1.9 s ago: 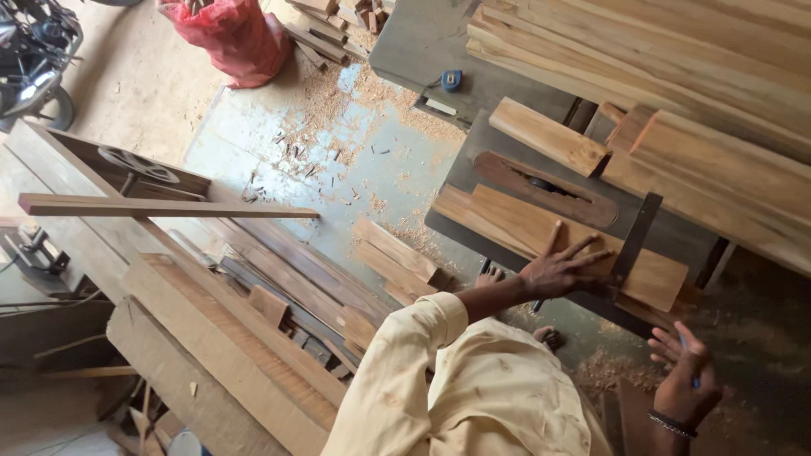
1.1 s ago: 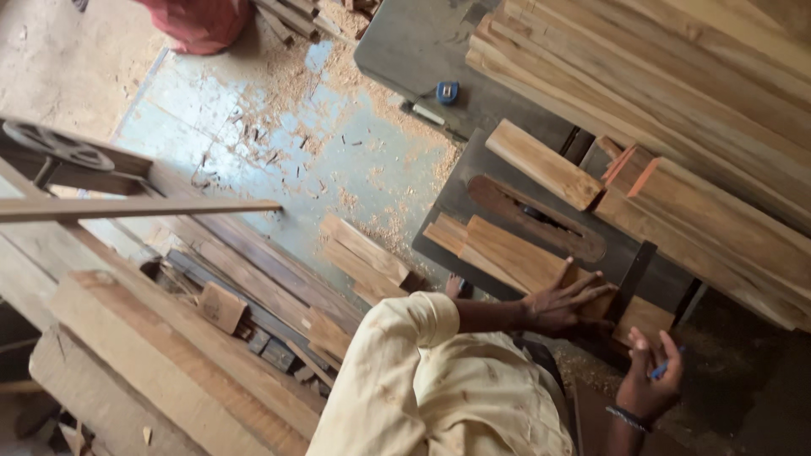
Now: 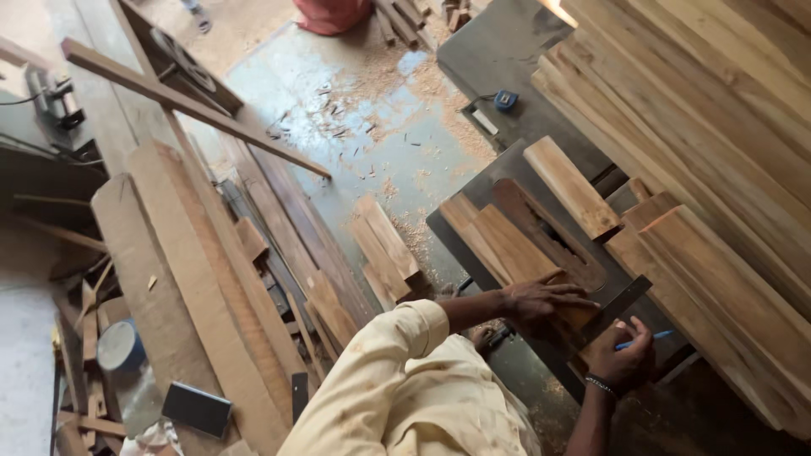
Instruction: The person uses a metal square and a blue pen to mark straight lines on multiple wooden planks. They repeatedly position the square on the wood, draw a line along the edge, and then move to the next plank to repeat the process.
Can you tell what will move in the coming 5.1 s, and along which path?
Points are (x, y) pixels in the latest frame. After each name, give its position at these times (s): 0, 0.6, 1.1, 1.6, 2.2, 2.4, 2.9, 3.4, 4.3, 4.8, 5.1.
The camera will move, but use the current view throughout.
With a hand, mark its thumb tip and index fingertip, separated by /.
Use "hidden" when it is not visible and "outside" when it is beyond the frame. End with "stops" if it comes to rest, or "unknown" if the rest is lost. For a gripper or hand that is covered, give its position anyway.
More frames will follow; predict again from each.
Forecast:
dark metal try square: (610, 314) (605, 320) (608, 325) (617, 329) (618, 320) (625, 323) (612, 329) (617, 328) (617, 326) (625, 331) (636, 337)
blue pen: (642, 339) (637, 343) (637, 347) (649, 353) (650, 343) (642, 351) (643, 351) (647, 353) (648, 353) (650, 360) (642, 362)
left hand: (542, 344)/(573, 341) (539, 350)/(575, 346) (547, 362)/(585, 351) (550, 366)/(583, 360) (547, 354)/(594, 341) (554, 360)/(593, 355) (546, 362)/(585, 357) (546, 363)/(590, 347) (543, 359)/(585, 349) (549, 351)/(584, 352) (560, 340)/(593, 349)
right hand: (618, 323)/(629, 322) (620, 328)/(625, 326) (619, 334)/(623, 332) (629, 336)/(632, 334) (631, 327)/(635, 325) (638, 326)/(641, 323) (624, 336)/(628, 334) (627, 336)/(631, 334) (628, 340)/(638, 329) (622, 338)/(644, 336) (633, 344)/(643, 337)

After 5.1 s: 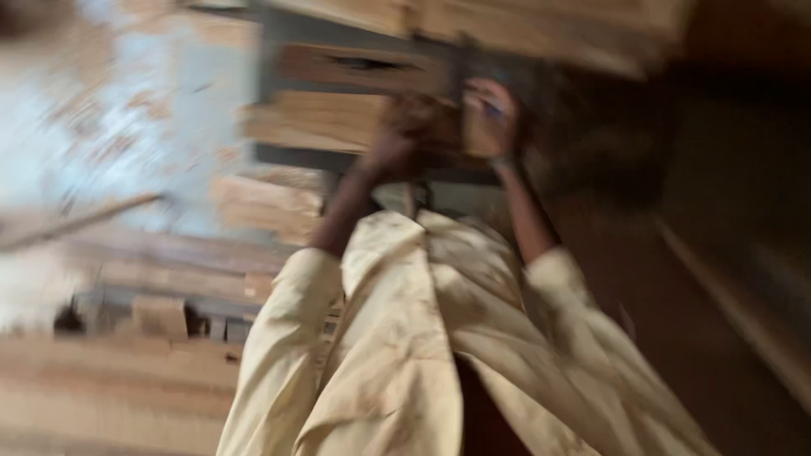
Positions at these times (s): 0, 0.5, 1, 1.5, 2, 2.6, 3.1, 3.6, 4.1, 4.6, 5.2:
dark metal try square: (457, 101) (467, 93) (462, 89) (466, 93) (466, 101) (474, 94) (478, 104) (479, 109) stops
blue pen: (492, 110) (501, 87) (500, 85) (503, 84) (504, 88) (560, 108) (554, 135) (539, 139) (532, 141) (519, 145) (515, 148)
left hand: (419, 167)/(443, 147) (442, 160)/(464, 134) (440, 160)/(463, 132) (442, 164)/(458, 140) (441, 165)/(456, 142) (459, 162)/(471, 140) (454, 160)/(470, 136) (457, 158)/(475, 134) stops
right hand: (473, 105)/(474, 91) (477, 88)/(481, 78) (473, 86)/(478, 79) (472, 89)/(482, 78) (471, 91)/(481, 79) (559, 83)/(557, 57) (567, 130)/(543, 116) (540, 131)/(528, 118) (531, 134)/(523, 123) (512, 136)/(509, 133) (508, 138)/(504, 138)

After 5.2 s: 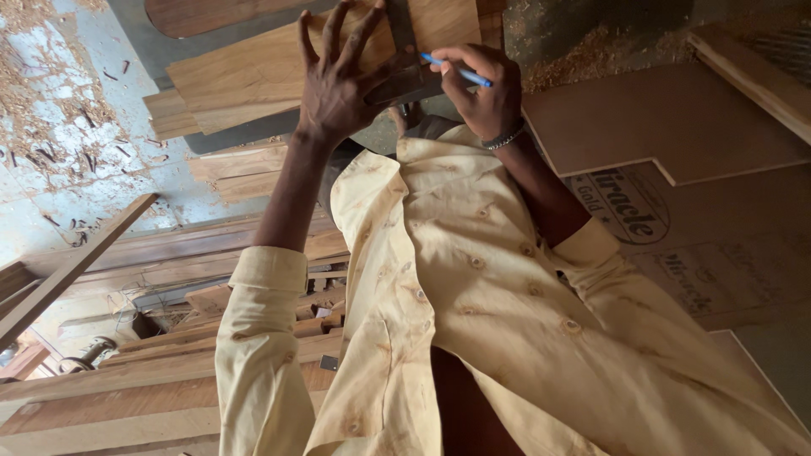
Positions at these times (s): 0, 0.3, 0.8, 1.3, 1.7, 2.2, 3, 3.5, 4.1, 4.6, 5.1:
blue pen: (456, 70) (462, 71) (458, 60) (470, 70) (511, 50) (505, 53) (491, 54) (487, 51) (500, 47) (481, 15) (468, 21)
right hand: (442, 61)/(439, 58) (442, 66)/(441, 65) (438, 57)/(434, 54) (454, 60)/(457, 65) (504, 40)/(493, 38) (497, 39)/(486, 34) (483, 42)/(470, 36) (477, 38)/(466, 33) (490, 35)/(480, 31) (465, 1)/outside unknown

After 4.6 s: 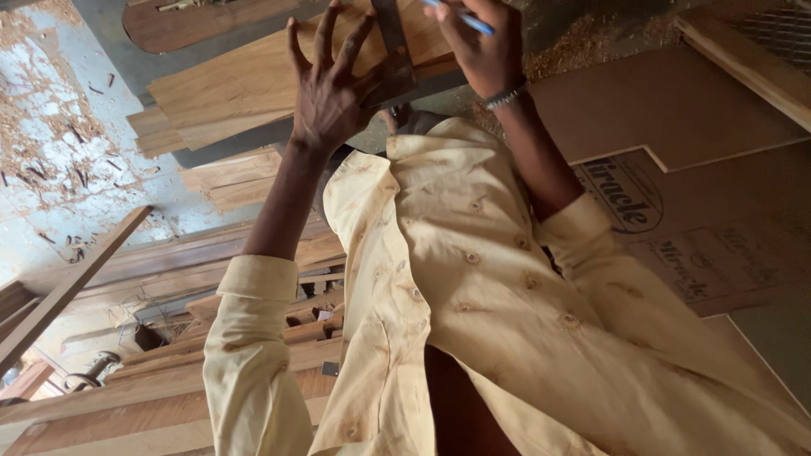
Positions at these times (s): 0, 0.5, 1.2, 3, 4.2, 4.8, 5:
dark metal try square: (390, 28) (390, 23) (385, 27) (386, 37) (350, 12) outside outside
blue pen: (459, 15) (447, 21) (433, 29) (433, 31) (461, 10) (460, 32) (499, 57)
left hand: (390, 94)/(397, 60) (391, 100)/(392, 65) (387, 100)/(393, 63) (391, 103)/(394, 69) (371, 110)/(376, 74) (361, 91)/(371, 59) (384, 96)/(394, 65)

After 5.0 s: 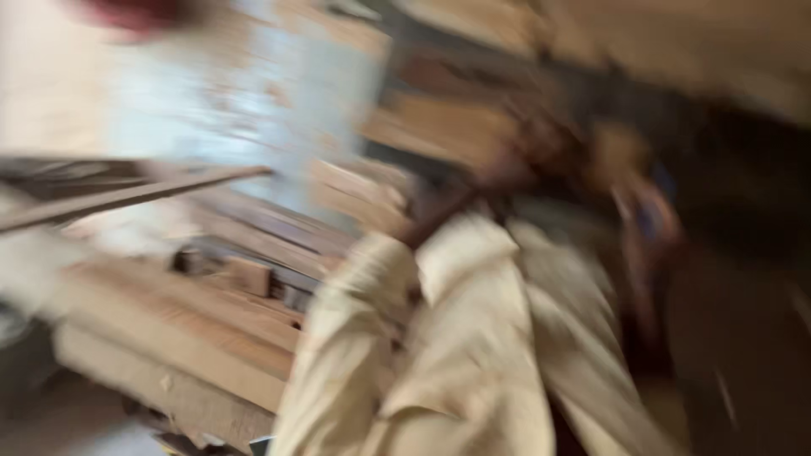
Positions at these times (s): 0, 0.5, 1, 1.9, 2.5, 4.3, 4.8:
dark metal try square: (571, 108) (597, 136) (626, 145) (630, 150) (630, 152) (640, 145) (633, 144)
blue pen: (653, 203) (673, 186) (673, 183) (672, 186) (671, 188) (672, 176) (665, 182)
left hand: (544, 180)/(566, 163) (564, 181)/(590, 163) (591, 185)/(622, 165) (595, 187)/(625, 166) (591, 186)/(626, 167) (603, 187)/(626, 167) (605, 186)/(628, 167)
right hand: (614, 171)/(635, 155) (643, 180)/(652, 173) (642, 178)/(654, 169) (639, 179)/(653, 170) (642, 180)/(659, 172) (663, 166)/(661, 162) (655, 169)/(655, 165)

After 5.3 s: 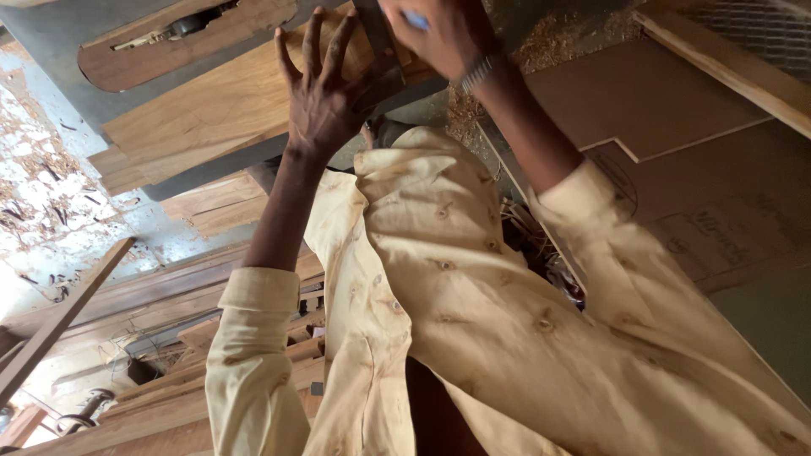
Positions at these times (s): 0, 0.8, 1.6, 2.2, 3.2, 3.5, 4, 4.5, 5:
dark metal try square: (376, 33) (247, 110) (218, 130) (208, 143) (208, 132) (207, 133) (220, 143) (210, 149) (212, 148)
blue pen: (413, 19) (386, 62) (291, 123) (285, 117) (195, 162) (189, 158) (188, 156) (257, 143) (279, 131)
left hand: (386, 96)/(388, 60) (282, 173)/(278, 189) (253, 170)/(265, 159) (224, 180)/(243, 166) (240, 172)/(263, 165) (240, 176)/(255, 164) (243, 174)/(257, 164) (233, 176)/(253, 170) (221, 185)/(236, 171)
right hand: (394, 21)/(397, 15) (361, 75)/(356, 58) (312, 170)/(270, 142) (301, 169)/(275, 135) (187, 171)/(194, 166) (182, 165)/(185, 160) (182, 164)/(184, 159) (294, 183)/(247, 166) (308, 177)/(273, 156)

